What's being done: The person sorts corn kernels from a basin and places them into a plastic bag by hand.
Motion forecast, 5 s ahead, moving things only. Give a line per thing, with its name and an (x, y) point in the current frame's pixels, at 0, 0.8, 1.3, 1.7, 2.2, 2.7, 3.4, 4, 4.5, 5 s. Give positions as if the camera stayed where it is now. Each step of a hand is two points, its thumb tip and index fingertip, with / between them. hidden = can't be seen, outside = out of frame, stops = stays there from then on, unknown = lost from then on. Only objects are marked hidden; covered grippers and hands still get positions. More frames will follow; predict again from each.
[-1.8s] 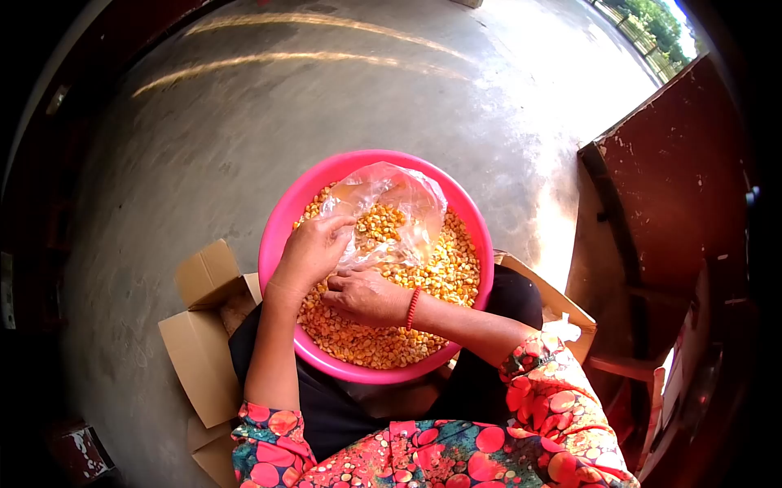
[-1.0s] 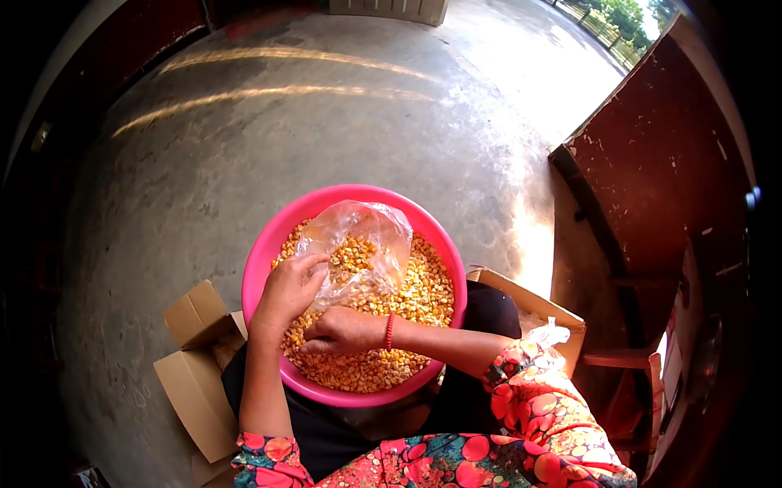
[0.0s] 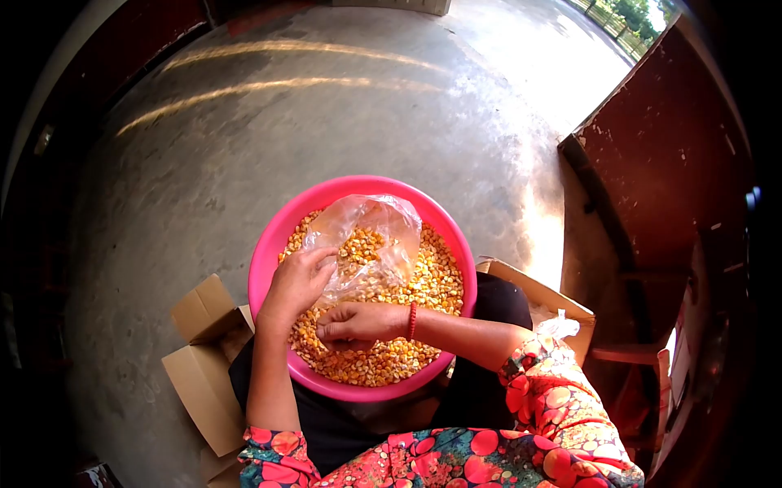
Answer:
right hand: (318, 334)/(336, 347) (356, 221)/(344, 233) (334, 307)/(337, 317) (329, 342)/(316, 334) (327, 350)/(338, 343) (311, 333)/(333, 345) (350, 220)/(344, 236) (326, 354)/(321, 347) (327, 354)/(334, 344) (324, 272)/(335, 298)

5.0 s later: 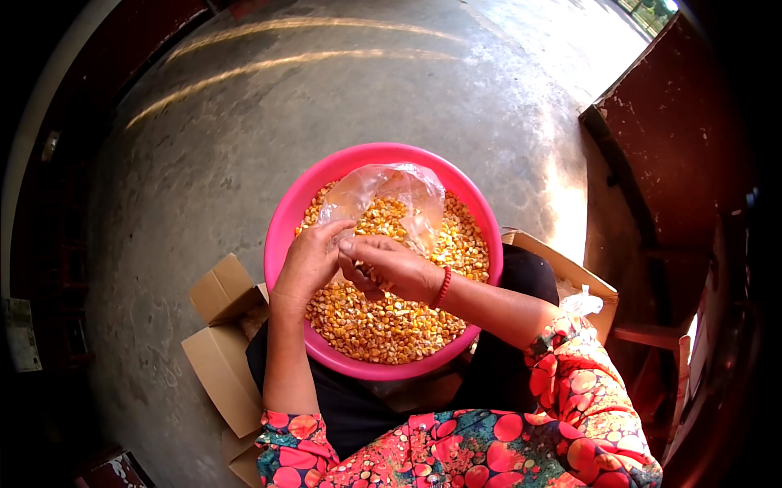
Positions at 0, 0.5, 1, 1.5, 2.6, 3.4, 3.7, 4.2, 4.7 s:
clear plastic bag: (384, 210) (387, 196) (371, 224) (369, 215) (374, 219) (368, 224) (371, 222) (378, 217) (379, 217)
left hand: (349, 241)/(351, 224) (351, 242)/(351, 224) (350, 242)/(351, 224) (348, 230)/(353, 210) (334, 225)/(335, 211) (343, 232)/(344, 216) stops
right hand: (341, 246)/(353, 272) (359, 208)/(364, 231) (360, 197)/(359, 218) (367, 206)/(376, 210) (330, 319)/(342, 312) (388, 164)/(382, 185) (383, 167)/(362, 181) (345, 322)/(344, 318) (350, 326)/(353, 318)

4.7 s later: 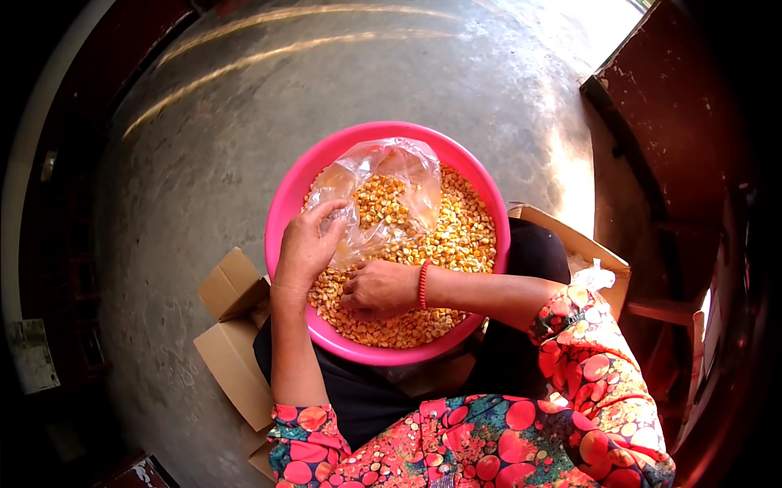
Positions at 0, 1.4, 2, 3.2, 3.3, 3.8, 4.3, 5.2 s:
right hand: (355, 311)/(358, 303) (362, 166)/(351, 172) (357, 318)/(352, 307) (383, 143)/(376, 160) (384, 139)/(371, 153) (353, 301)/(352, 304) (358, 313)/(358, 305) (341, 263)/(357, 281)

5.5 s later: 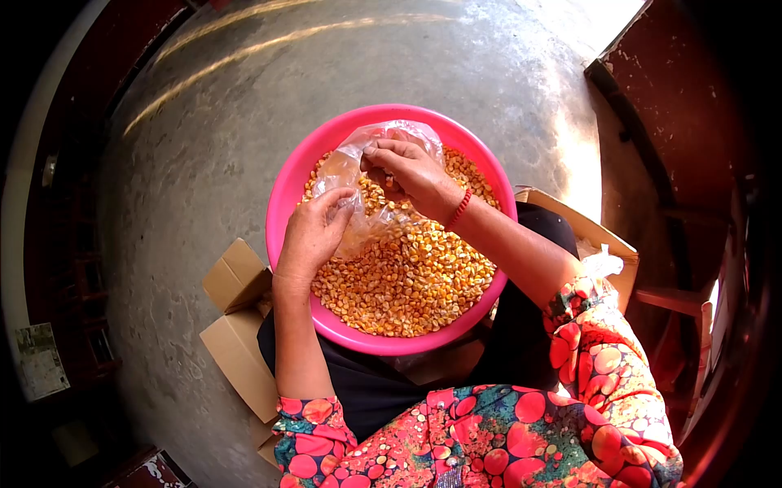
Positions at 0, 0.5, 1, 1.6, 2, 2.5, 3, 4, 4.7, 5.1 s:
clear plastic bag: (370, 189) (381, 165) (383, 181) (383, 180) (384, 167) (375, 192) (379, 167) (378, 179) (381, 179) (367, 187)
right hand: (370, 153)/(364, 170) (344, 231)/(361, 246) (364, 307)/(358, 297) (332, 272)/(352, 289) (347, 201)/(353, 221) (365, 152)/(356, 155) (384, 220)/(378, 207) (362, 305)/(364, 295) (339, 299)/(371, 304) (376, 138)/(372, 160)

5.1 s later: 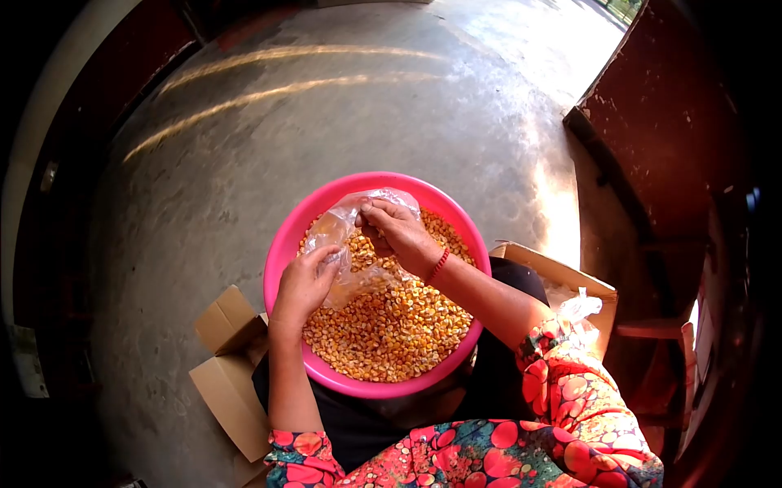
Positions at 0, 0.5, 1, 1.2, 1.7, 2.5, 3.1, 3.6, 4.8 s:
clear plastic bag: (357, 248) (365, 231) (366, 242) (366, 242) (367, 241) (358, 248) (368, 242) (367, 240) (358, 248)
right hand: (366, 206)/(362, 225) (338, 280)/(347, 295) (352, 353)/(349, 343) (354, 363)/(355, 353) (331, 338)/(349, 347) (359, 203)/(349, 214) (351, 350)/(344, 343) (329, 324)/(334, 334) (368, 200)/(353, 208)

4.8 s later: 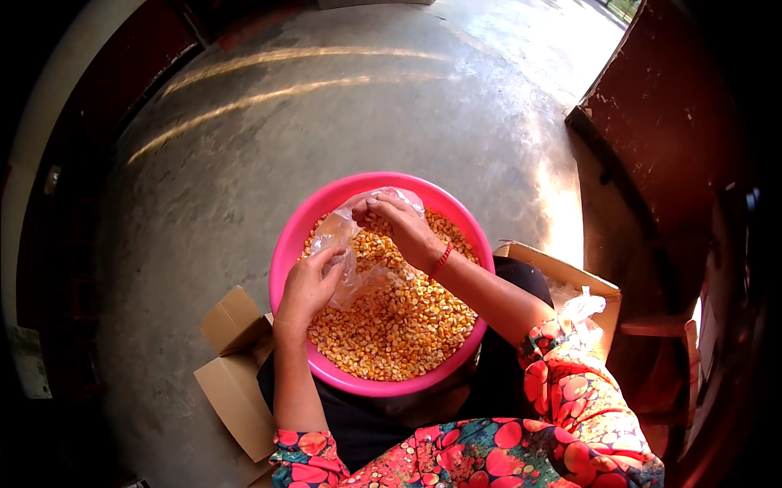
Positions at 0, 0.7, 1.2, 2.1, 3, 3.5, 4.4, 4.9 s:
right hand: (373, 200)/(357, 208) (351, 335)/(338, 326) (340, 344)/(348, 339) (378, 191)/(370, 204) (356, 351)/(352, 342) (331, 328)/(342, 338) (378, 190)/(363, 196) (353, 345)/(349, 343)

